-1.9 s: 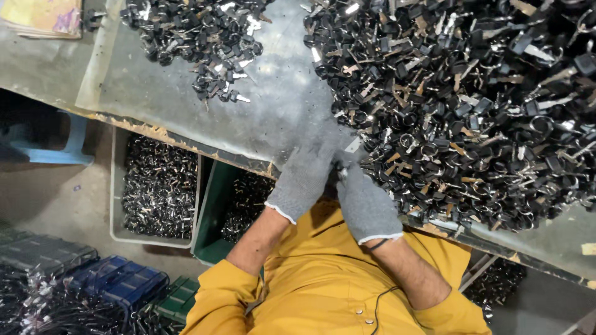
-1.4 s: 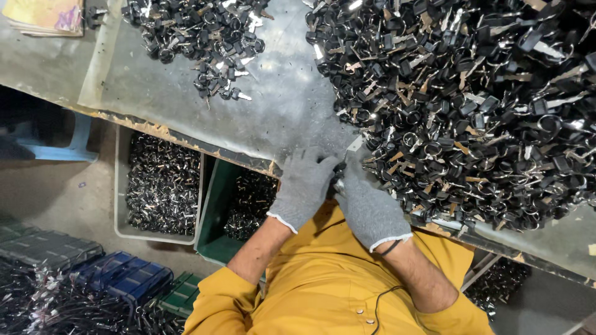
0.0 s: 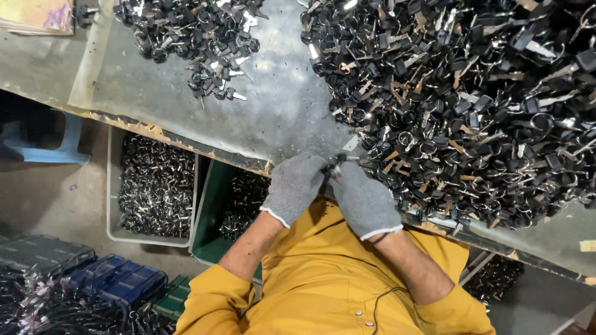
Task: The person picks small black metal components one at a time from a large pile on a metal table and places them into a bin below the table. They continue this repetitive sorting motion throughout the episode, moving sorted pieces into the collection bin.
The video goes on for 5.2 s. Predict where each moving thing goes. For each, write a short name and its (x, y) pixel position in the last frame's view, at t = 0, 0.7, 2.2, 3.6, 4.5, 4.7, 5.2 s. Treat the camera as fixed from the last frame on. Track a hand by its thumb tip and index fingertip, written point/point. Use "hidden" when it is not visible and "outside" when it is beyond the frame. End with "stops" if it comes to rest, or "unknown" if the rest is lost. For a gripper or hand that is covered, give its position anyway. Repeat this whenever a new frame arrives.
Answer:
small metal trimming knife: (336, 172) hidden (331, 176) hidden (341, 159) (340, 163) (336, 172)
left hand: (322, 172)/(325, 164) (321, 172)/(324, 162) (319, 179)/(315, 182) (323, 171)/(324, 163) (320, 171)/(320, 152) (317, 172)/(327, 157) (318, 173)/(319, 168)
right hand: (336, 185)/(345, 176) (337, 184)/(348, 182) (327, 188)/(343, 160) (338, 173)/(343, 167) (337, 168)/(347, 155) (333, 180)/(343, 157) (335, 181)/(346, 157)

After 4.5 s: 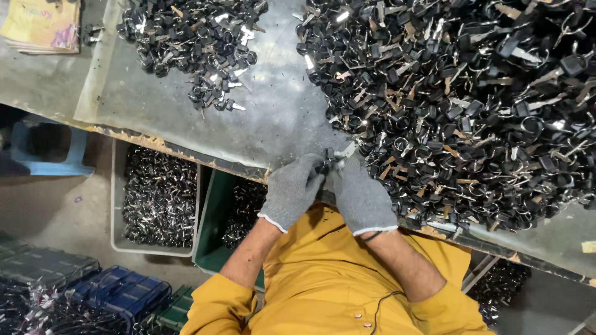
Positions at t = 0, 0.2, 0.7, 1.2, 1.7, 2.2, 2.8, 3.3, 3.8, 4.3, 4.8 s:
black-headed keys on a ring: (328, 161) (327, 160) (327, 170) (327, 173) (235, 101) stops
black-headed keys on a ring: hidden hidden hidden hidden hidden (323, 151) (326, 168) (324, 173) (326, 170) (325, 168) (323, 178)
small metal trimming knife: (340, 165) (339, 169) (335, 178) (333, 179) (325, 185) (317, 190) (328, 193) (338, 181) (338, 175) (327, 188) (317, 200)
left hand: (319, 177)/(319, 158) (316, 179)/(326, 164) (317, 179)/(318, 175) (320, 184)/(313, 190) (338, 128)/(320, 124) (315, 148)/(323, 135) (327, 177)/(323, 164) (318, 176)/(314, 163) (318, 178)/(315, 172) (317, 176)/(316, 174) (323, 170)/(340, 163)
right hand: (336, 174)/(345, 161) (333, 186)/(342, 163) (334, 187)/(345, 163) (325, 202)/(328, 193) (334, 188)/(343, 159) (321, 200)/(327, 177) (330, 203)/(338, 183) (334, 192)/(347, 158) (334, 185)/(348, 164) (337, 182)/(345, 173) (318, 211)/(325, 200)

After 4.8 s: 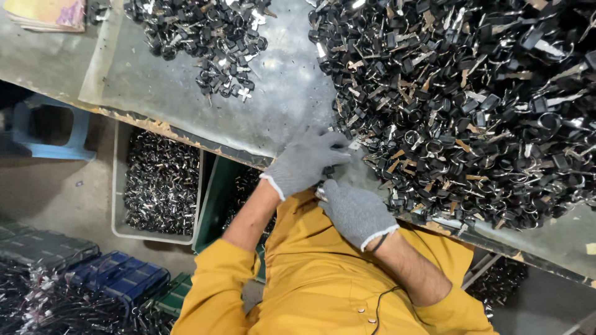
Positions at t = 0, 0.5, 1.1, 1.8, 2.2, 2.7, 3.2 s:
black-headed keys on a ring: (329, 170) (327, 167) (329, 157) (337, 160) (335, 159) (334, 161) (332, 165)
small metal trimming knife: (321, 193) (340, 181) (339, 174) hidden hidden (331, 173) (334, 178)
left hand: (329, 162)/(347, 155) (320, 164)/(329, 154) (327, 169)/(319, 150) (327, 172)/(326, 165) (325, 170)/(329, 161) (322, 171)/(330, 159) (323, 176)/(321, 173)
right hand: (322, 204)/(329, 193) (340, 194)/(350, 158) (338, 189)/(348, 150) (345, 178)/(351, 175) (342, 173)/(351, 167) (332, 185)/(344, 181) (345, 185)/(350, 183)

